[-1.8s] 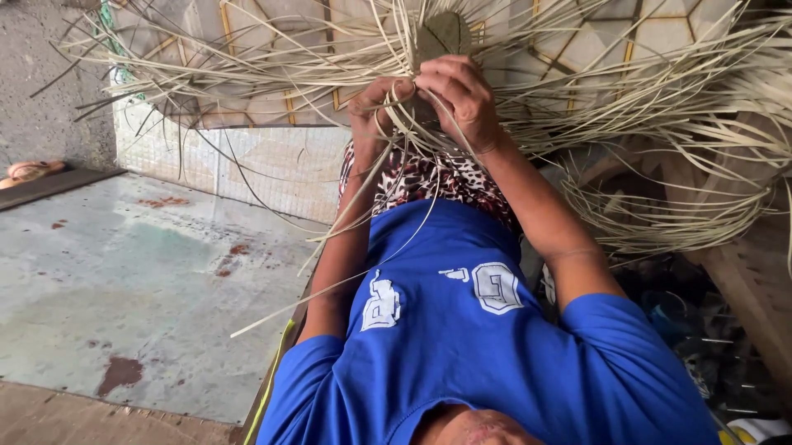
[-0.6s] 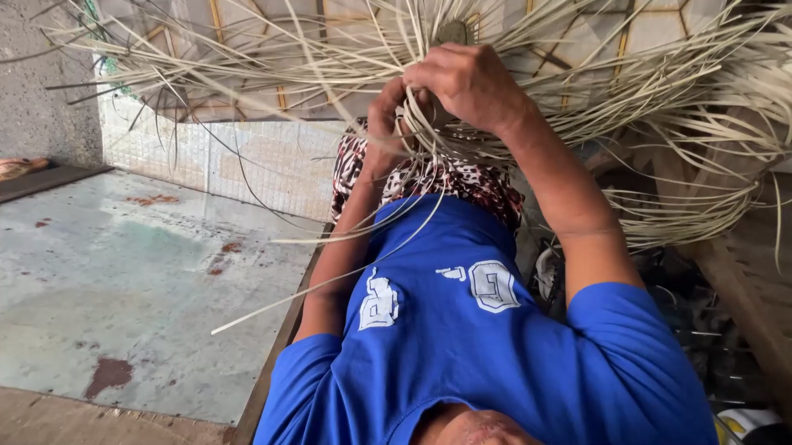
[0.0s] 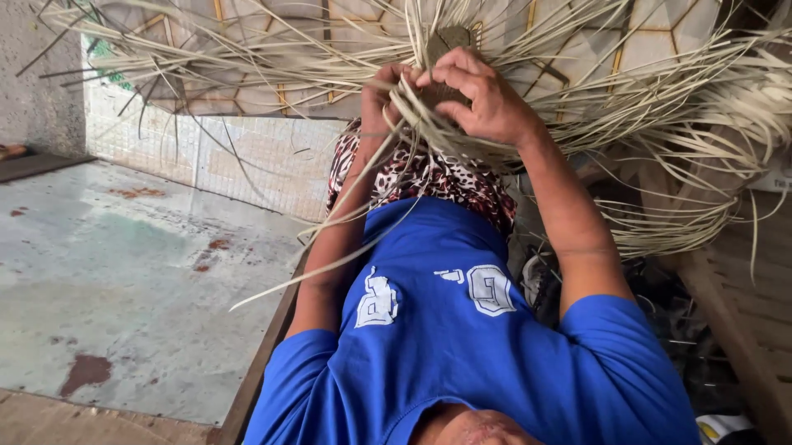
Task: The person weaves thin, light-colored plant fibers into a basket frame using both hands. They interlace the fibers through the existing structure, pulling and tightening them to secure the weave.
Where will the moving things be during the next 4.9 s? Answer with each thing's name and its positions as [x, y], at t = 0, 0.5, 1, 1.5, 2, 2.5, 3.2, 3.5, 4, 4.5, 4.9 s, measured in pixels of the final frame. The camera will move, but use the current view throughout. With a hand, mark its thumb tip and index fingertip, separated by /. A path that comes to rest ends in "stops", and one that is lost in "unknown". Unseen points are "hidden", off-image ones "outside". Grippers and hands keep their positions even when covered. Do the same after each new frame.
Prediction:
partly woven basket with long pale fibers: [448, 74] [437, 72] [440, 69] [437, 56] [443, 55] [449, 63] [438, 46] [431, 52] [443, 48] [455, 42] [460, 35]
left hand: [421, 79]/[419, 78] [419, 64]/[410, 55] [428, 71]/[420, 51] [221, 3]/[233, 23] [403, 50]/[425, 62] [423, 73]/[421, 55] [405, 31]/[418, 39] [383, 40]/[394, 48] [413, 138]/[409, 126] [415, 84]/[418, 91] [415, 79]/[425, 78]
right hand: [434, 113]/[426, 82] [409, 113]/[416, 83] [405, 96]/[406, 70] [559, 110]/[587, 92] [465, 45]/[456, 36] [423, 59]/[420, 48] [325, 185]/[341, 181] [417, 83]/[453, 101] [428, 91]/[468, 113] [437, 95]/[481, 105] [456, 51]/[439, 32]

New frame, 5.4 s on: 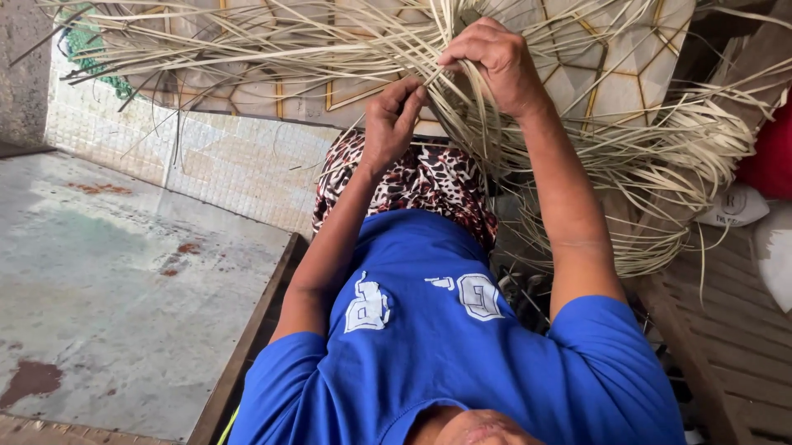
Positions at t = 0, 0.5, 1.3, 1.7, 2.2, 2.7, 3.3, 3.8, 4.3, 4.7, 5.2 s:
partly woven basket with long pale fibers: [463, 62] [464, 62] [458, 65] [461, 65] [466, 68] [463, 73] [466, 79] [464, 84] [465, 91] [463, 89] [464, 96]
left hand: [423, 91]/[431, 98] [421, 92]/[430, 90] [411, 86]/[415, 88] [423, 86]/[423, 77] [427, 86]/[431, 85] [422, 91]/[427, 89] [429, 97]/[436, 97] [433, 98]/[438, 97] [434, 105]/[440, 103] [429, 95]/[440, 102] [439, 105]/[447, 105]
right hand: [441, 68]/[438, 62] [449, 54]/[424, 64] [449, 73]/[430, 91] [429, 63]/[422, 63] [424, 78]/[422, 77] [431, 76]/[428, 79] [432, 76]/[427, 83] [446, 80]/[429, 82] [446, 85]/[433, 94] [440, 92]/[442, 94] [441, 97]/[446, 96]

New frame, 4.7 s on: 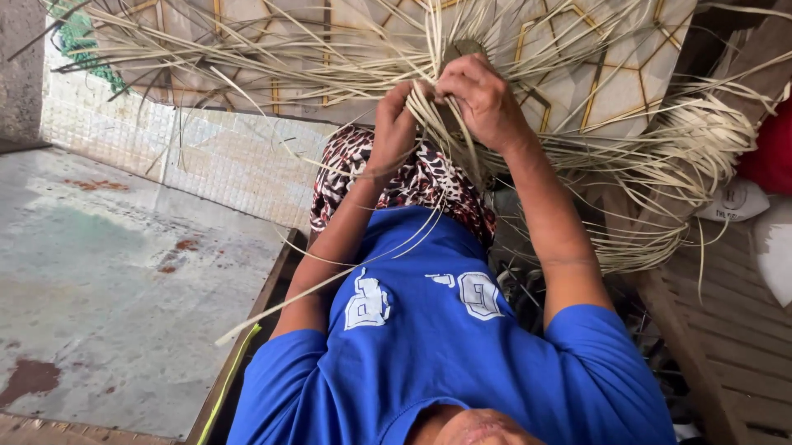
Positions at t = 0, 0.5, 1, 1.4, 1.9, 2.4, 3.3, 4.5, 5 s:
partly woven basket with long pale fibers: [460, 87] [462, 93] [465, 101] [462, 100] [469, 93] [476, 94] [440, 37] [472, 45] [479, 74]
left hand: [426, 93]/[437, 99] [436, 103]/[444, 102] [438, 111]/[442, 117] [433, 112]/[439, 109] [444, 98]/[443, 81] [335, 11]/outside [399, 56]/[411, 68] [443, 85]/[444, 76] [455, 96]/[450, 88]
right hand: [437, 89]/[439, 91] [438, 94]/[443, 93] [437, 93]/[439, 92] [443, 95]/[448, 96] [427, 99]/[441, 86] [490, 175]/[486, 164] [572, 124]/[599, 118] [446, 65]/[445, 50] [449, 83]/[453, 86]

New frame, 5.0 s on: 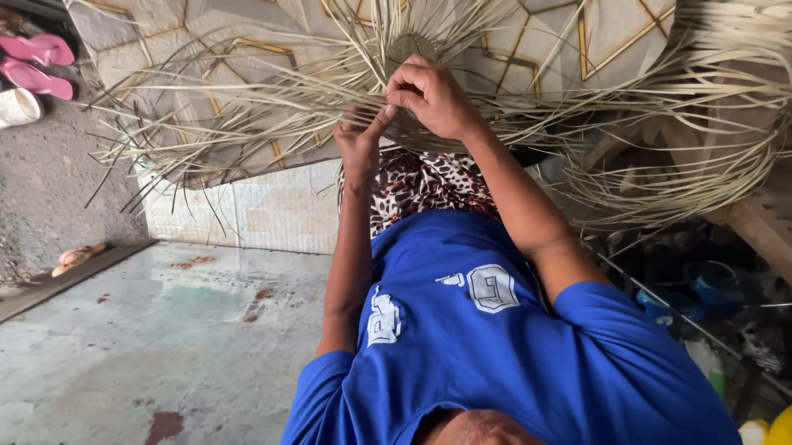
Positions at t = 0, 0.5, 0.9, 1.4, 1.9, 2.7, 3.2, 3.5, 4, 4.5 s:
partly woven basket with long pale fibers: [411, 77] [412, 67] [402, 64] [399, 71] [388, 78] [389, 79] [388, 79] [389, 77] [387, 80] [384, 82]
left hand: [393, 107]/[388, 100] [382, 75]/[382, 84] [326, 119]/[347, 130] [360, 119]/[366, 143] [367, 128]/[373, 126] [365, 116]/[374, 111] [369, 117]/[373, 110] [362, 117]/[364, 106] [361, 115]/[367, 114] [360, 116]/[359, 106]
right hand: [389, 96]/[392, 96] [330, 249]/[339, 245] [417, 80]/[434, 88] [400, 139]/[439, 138] [395, 102]/[386, 99] [389, 84]/[368, 94] [381, 76]/[355, 99] [390, 90]/[376, 112] [377, 98]/[369, 113] [357, 108]/[352, 102]

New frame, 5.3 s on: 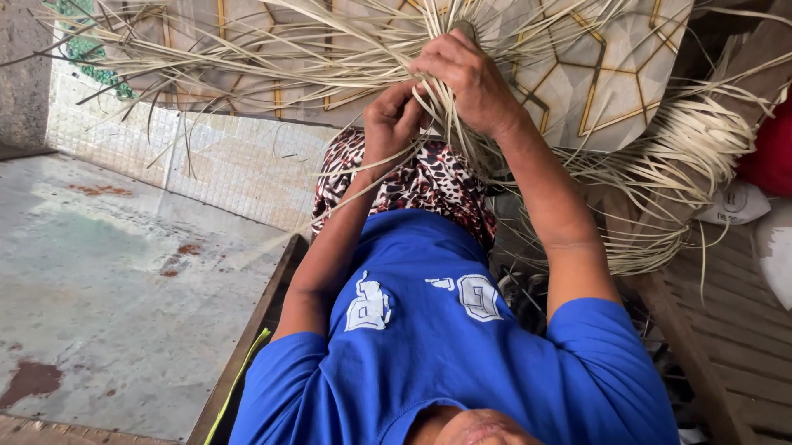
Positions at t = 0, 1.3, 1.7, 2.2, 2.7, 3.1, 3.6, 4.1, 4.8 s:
partly woven basket with long pale fibers: [455, 70] [452, 81] [457, 82] [464, 87] [466, 88] [462, 83] [461, 79] [460, 85] [456, 73]
left hand: [422, 92]/[429, 91] [420, 98]/[425, 105] [426, 104]/[432, 96] [431, 102]/[432, 111] [434, 112]/[437, 113] [433, 100]/[433, 101] [437, 103]/[437, 98] [435, 111]/[432, 105] [422, 80]/[422, 77]
right hand: [431, 68]/[417, 62] [429, 95]/[420, 100] [425, 94]/[431, 94] [442, 103]/[432, 103] [433, 106]/[439, 99] [446, 104]/[439, 105] [443, 90]/[436, 89] [430, 100]/[435, 99] [395, 130]/[412, 90]

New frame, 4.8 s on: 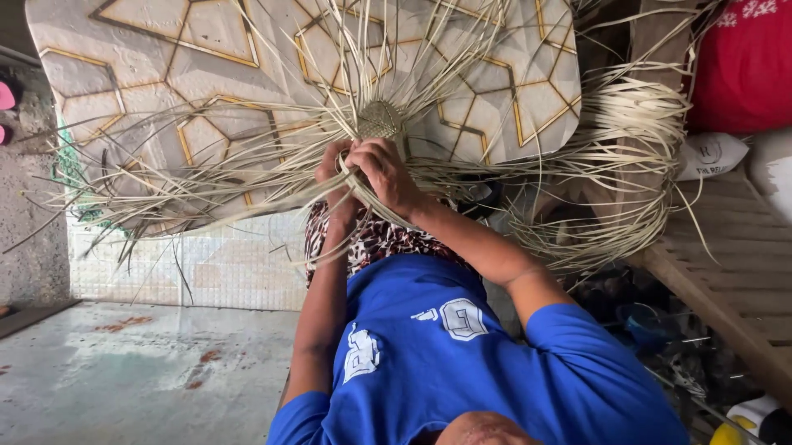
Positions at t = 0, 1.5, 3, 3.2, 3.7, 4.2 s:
partly woven basket with long pale fibers: [379, 136] [395, 136] [375, 137] [375, 136] [376, 139] [363, 140]
left hand: [351, 151]/[352, 148] [381, 165]/[382, 163] [346, 130]/[347, 135] [318, 155]/[329, 160] [353, 180]/[341, 190] [347, 180]/[355, 181]
right hand: [344, 196]/[348, 160] [377, 153]/[376, 148] [316, 276]/[324, 278] [347, 251]/[327, 241] [408, 169]/[409, 164] [366, 141]/[348, 141]

